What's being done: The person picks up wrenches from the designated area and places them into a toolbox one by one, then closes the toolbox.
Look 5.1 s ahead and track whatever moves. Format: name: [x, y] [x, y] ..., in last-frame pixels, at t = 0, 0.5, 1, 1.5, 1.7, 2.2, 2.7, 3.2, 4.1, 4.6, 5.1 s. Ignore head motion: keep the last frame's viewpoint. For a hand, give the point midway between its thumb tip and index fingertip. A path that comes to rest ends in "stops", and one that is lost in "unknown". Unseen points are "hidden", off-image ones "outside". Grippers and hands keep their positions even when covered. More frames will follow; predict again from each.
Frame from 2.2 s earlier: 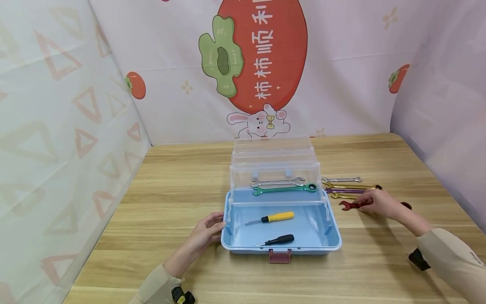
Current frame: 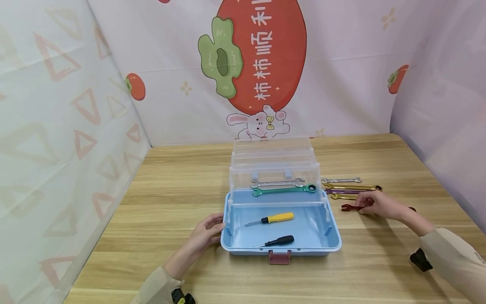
red ratchet wrench: [358, 207] [358, 207] [359, 204] [357, 200] [355, 197] [350, 192] [345, 185] [335, 181] [305, 176] [291, 175] [276, 177]
right hand: [360, 211] [361, 211] [362, 208] [361, 204] [360, 202] [357, 196] [350, 189] [339, 185] [308, 179] [293, 179] [280, 180]

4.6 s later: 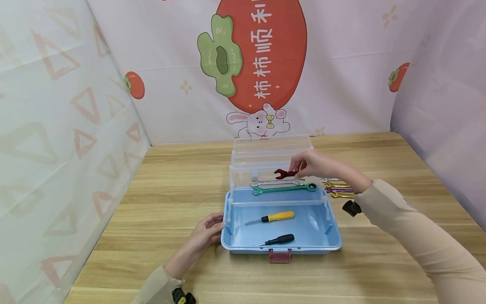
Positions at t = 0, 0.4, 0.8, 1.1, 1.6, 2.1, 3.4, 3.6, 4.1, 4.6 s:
red ratchet wrench: [291, 174] [277, 175] [268, 179] [264, 184] [259, 189] [261, 194] [258, 192] [258, 193] [258, 192] [272, 191]
right hand: [293, 178] [280, 179] [269, 183] [265, 187] [260, 193] stops

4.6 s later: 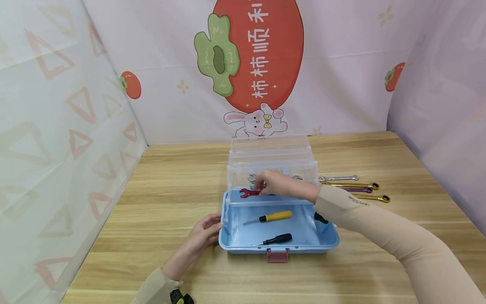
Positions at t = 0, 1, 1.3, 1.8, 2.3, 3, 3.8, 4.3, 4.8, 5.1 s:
gold ratchet wrench: [363, 197] [363, 197] [363, 197] [363, 197] [363, 197] [363, 197] [363, 197] [363, 197] [363, 197] [343, 195]
right hand: [257, 195] [277, 186] [289, 181] [310, 176] [328, 179] [342, 187] [347, 195] stops

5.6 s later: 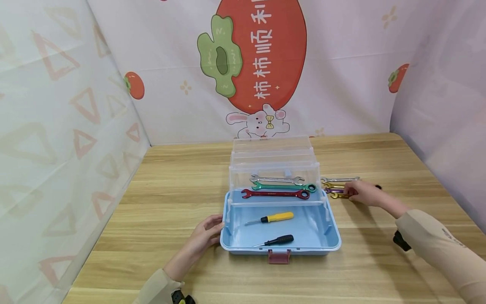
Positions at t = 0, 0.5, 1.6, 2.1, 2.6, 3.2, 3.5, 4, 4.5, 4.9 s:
gold ratchet wrench: [345, 196] [346, 197] [346, 198] [348, 197] [347, 192] [345, 186] [341, 184] [333, 179] [325, 177] [315, 176]
right hand: [349, 198] [350, 199] [350, 201] [352, 199] [352, 196] [351, 190] [349, 187] [341, 183] [330, 180] [322, 179]

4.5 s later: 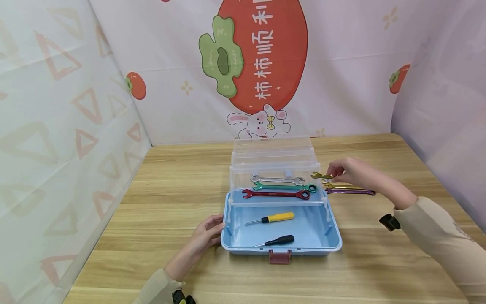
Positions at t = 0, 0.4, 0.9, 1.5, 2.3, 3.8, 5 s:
gold ratchet wrench: [326, 177] [316, 175] [303, 174] [290, 174] [273, 177] [253, 191] [253, 200]
right hand: [331, 181] [322, 179] [308, 178] [294, 178] [277, 182] [255, 195] [254, 202]

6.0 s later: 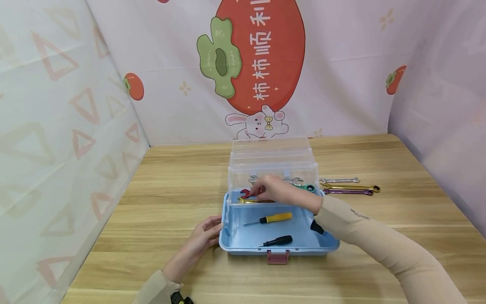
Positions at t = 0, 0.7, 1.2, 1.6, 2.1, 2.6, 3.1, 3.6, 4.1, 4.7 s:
right hand: [253, 198] [269, 189] [293, 181] [315, 177] [330, 178] [335, 188] [340, 191] stops

